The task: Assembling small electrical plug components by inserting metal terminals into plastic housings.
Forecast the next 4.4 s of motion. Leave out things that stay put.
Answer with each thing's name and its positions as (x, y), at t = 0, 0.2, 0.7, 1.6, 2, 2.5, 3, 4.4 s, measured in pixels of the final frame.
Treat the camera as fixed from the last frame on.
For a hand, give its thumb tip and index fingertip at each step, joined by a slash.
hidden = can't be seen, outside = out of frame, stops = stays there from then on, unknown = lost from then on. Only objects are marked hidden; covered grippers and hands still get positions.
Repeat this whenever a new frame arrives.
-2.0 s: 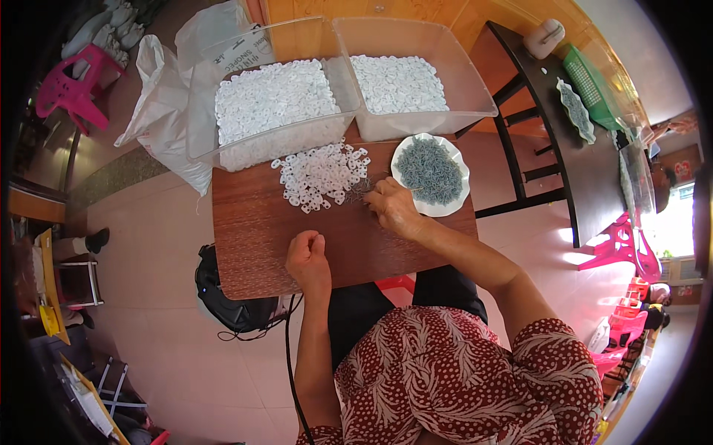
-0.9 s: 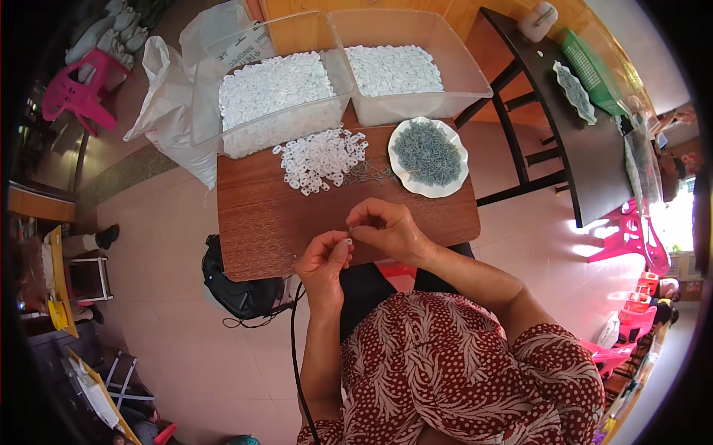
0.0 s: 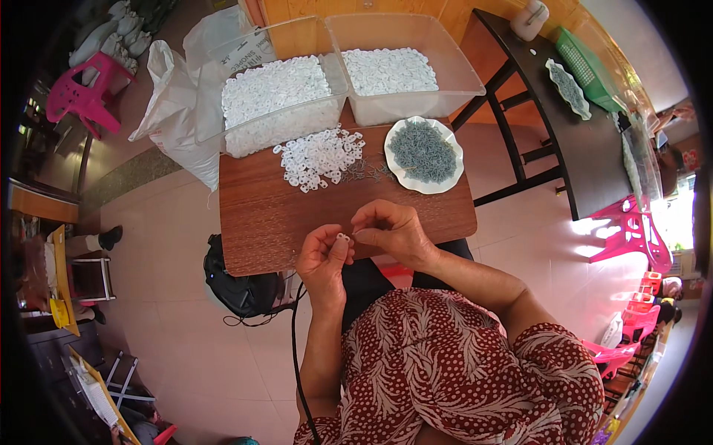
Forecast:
white plastic housing: (343, 237) (345, 239) (349, 241) (344, 239) (341, 241) (323, 235) (318, 234) (322, 217)
thin metal terminal: (352, 235) (352, 238) (355, 239) (349, 239) (343, 236) (326, 230) (322, 229) (327, 213)
left hand: (344, 236)/(340, 230) (347, 238)/(345, 233) (352, 241)/(351, 240) (344, 238)/(345, 234) (342, 239)/(343, 237) (321, 233)/(323, 231) (316, 234)/(318, 231) (320, 215)/(320, 212)
right hand: (359, 235)/(357, 231) (358, 239)/(355, 230) (360, 240)/(356, 228) (354, 237)/(351, 230) (348, 237)/(351, 236) (328, 181)/(326, 177) (327, 185)/(321, 180) (341, 212)/(333, 208)

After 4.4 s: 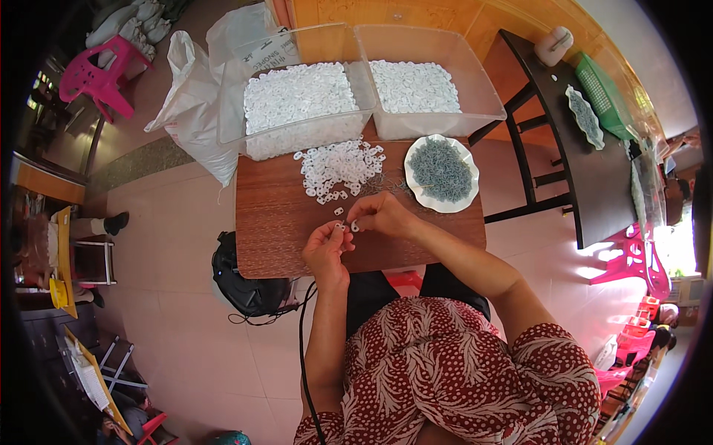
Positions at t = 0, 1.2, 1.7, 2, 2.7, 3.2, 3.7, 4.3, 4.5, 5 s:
white plastic housing: (340, 227) (362, 237) stops
thin metal terminal: (344, 224) (364, 231) (363, 232) (362, 232) hidden hidden hidden hidden hidden hidden
left hand: (338, 225)/(338, 222) (358, 235)/(358, 232) (358, 235)/(359, 233) (357, 235)/(357, 232) (355, 236)/(352, 226) (352, 236)/(349, 226) (353, 237)/(349, 225) (351, 236)/(350, 229) (348, 235)/(348, 230) (353, 239)/(350, 229)
right hand: (358, 224)/(351, 219) (374, 223)/(364, 218) (370, 225)/(362, 219) (368, 228)/(362, 221) (366, 241)/(358, 228) (366, 245)/(358, 226) (366, 244)/(355, 227) (366, 246)/(356, 227) (365, 245)/(360, 228) (366, 245)/(362, 229)

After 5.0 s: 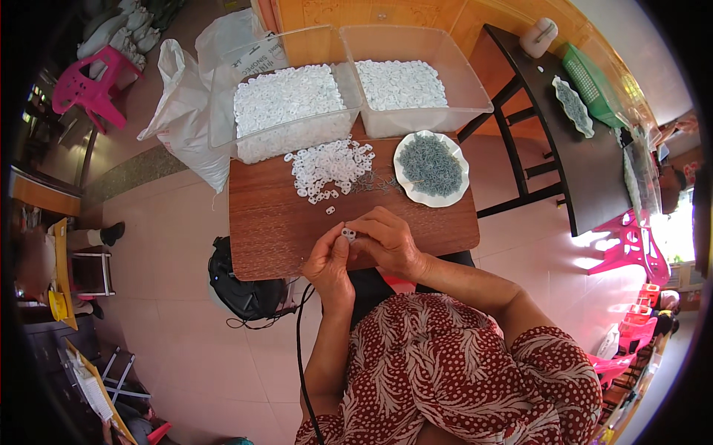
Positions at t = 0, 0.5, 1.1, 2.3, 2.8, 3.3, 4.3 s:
white plastic housing: (349, 237) (347, 239) (349, 242) (352, 245) (351, 246) (349, 248) (349, 254)
white plastic housing: (349, 233) (347, 232) (349, 235) (352, 241) (351, 242) (349, 244) (349, 248)
left hand: (344, 237)/(341, 227) (346, 238)/(341, 225) (349, 242)/(343, 226) (353, 250)/(345, 235) (349, 251)/(343, 237) (347, 253)/(342, 239) (345, 259)/(342, 243)
right hand: (357, 242)/(353, 226) (357, 244)/(350, 227) (358, 236)/(351, 229) (359, 252)/(356, 232) (358, 250)/(355, 233) (356, 251)/(355, 234) (352, 265)/(353, 239)

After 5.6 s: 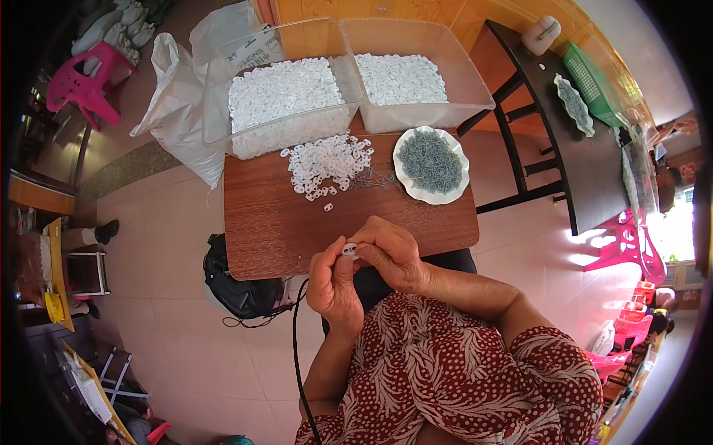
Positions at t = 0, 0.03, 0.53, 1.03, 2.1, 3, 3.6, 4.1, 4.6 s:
white plastic housing: (350, 253) (350, 252) (379, 217) (428, 199) (403, 222) (385, 228) (382, 231) (379, 233) (375, 234)
white plastic housing: (350, 247) (350, 247) (380, 211) (430, 193) (401, 215) (382, 219) (379, 222) (376, 224) (373, 226)
left hand: (347, 258)/(344, 241) (347, 257)/(343, 240) (374, 222)/(369, 201) (422, 202)/(422, 180) (399, 223)/(396, 205) (380, 227)/(371, 210) (375, 229)/(369, 214) (372, 231)/(370, 216) (371, 233)/(370, 215)
right hand: (357, 252)/(356, 241) (356, 253)/(355, 241) (383, 226)/(388, 199) (430, 208)/(441, 187) (414, 215)/(408, 212) (393, 216)/(388, 223) (391, 217)/(389, 229) (387, 218)/(383, 227) (382, 222)/(382, 225)

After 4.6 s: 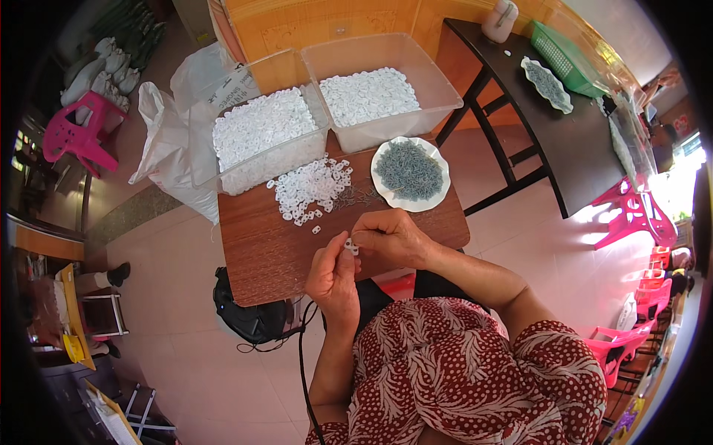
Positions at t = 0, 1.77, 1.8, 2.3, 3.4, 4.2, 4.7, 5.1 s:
white plastic housing: (352, 250) (346, 256) (346, 256) (342, 260) (338, 255) hidden hidden hidden
white plastic housing: (316, 229) (316, 229) (316, 229) (316, 229) (316, 229) (322, 237) (325, 242) (322, 244)
left hand: (347, 250)/(345, 234) (340, 259)/(336, 246) (339, 260)/(335, 246) (336, 266)/(334, 251) (333, 257)/(333, 247) (318, 238)/(318, 232) (326, 245)/(324, 243) (324, 247)/(322, 244)
right hand: (357, 238)/(358, 241) (354, 260)/(350, 239) (355, 260)/(350, 239) (349, 262)/(348, 247) (343, 256)/(346, 250) (349, 130)/(344, 123) (349, 212)/(345, 208) (347, 209)/(344, 206)

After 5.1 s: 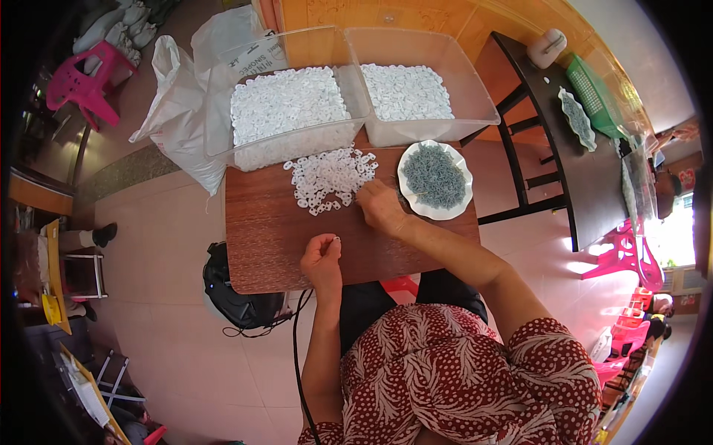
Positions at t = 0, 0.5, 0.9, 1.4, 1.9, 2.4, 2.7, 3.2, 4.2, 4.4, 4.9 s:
white plastic housing: (336, 238) (354, 240) (368, 249) (367, 250) (368, 253) (368, 254) (368, 258) (350, 253) (337, 255) (339, 256) (334, 251)
thin metal terminal: hidden (361, 239) (373, 247) (374, 251) (373, 253) (372, 252) (363, 251) (352, 250) (338, 251) stops
left hand: (337, 240)/(335, 237) (353, 239)/(354, 238) (366, 248)/(369, 248) (367, 251)/(368, 250) (369, 253)/(370, 254) (368, 257)/(368, 257) (368, 259)/(366, 258) (344, 252)/(347, 247) (329, 252)/(330, 249) stops
right hand: (364, 203)/(362, 201) (371, 237)/(365, 233) (381, 248)/(376, 243) (383, 250)/(378, 246) (382, 254)/(379, 250) (381, 254)/(380, 252) (377, 257)/(379, 255) (363, 250)/(360, 245) (350, 184)/(347, 174) (353, 192)/(349, 184) (349, 192)/(345, 185)

